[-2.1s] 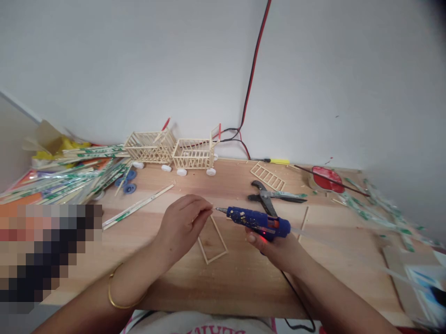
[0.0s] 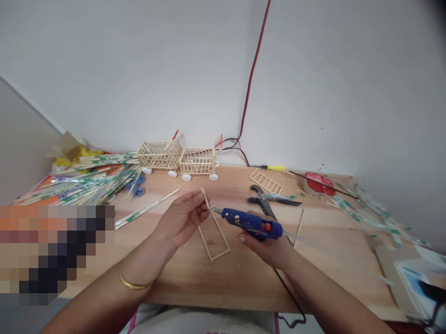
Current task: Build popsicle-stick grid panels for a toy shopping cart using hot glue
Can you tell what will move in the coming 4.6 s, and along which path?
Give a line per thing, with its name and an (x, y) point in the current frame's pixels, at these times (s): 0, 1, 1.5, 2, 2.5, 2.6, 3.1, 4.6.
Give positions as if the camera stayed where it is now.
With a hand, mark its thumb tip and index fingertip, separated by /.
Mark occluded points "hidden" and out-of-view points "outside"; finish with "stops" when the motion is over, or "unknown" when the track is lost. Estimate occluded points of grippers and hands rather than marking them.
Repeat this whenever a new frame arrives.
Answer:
blue hot glue gun: (251, 223) (253, 218) (250, 222) (245, 211) (245, 216) (244, 217) hidden (242, 201)
short wooden stick: (206, 199) (204, 198) (206, 199) (200, 197) (199, 198) (203, 200) hidden (201, 213)
left hand: (206, 195)/(205, 197) (204, 195)/(203, 197) (206, 195)/(206, 198) (200, 195)/(200, 196) (203, 200)/(198, 192) (205, 202)/(202, 194) (209, 209)/(216, 206) (190, 217)/(192, 220)
right hand: (237, 235)/(248, 236) (238, 228)/(248, 232) (236, 233)/(247, 236) (243, 225)/(245, 212) (254, 228)/(251, 214) (252, 221)/(248, 208) (215, 212)/(217, 209) (209, 214)/(207, 214)

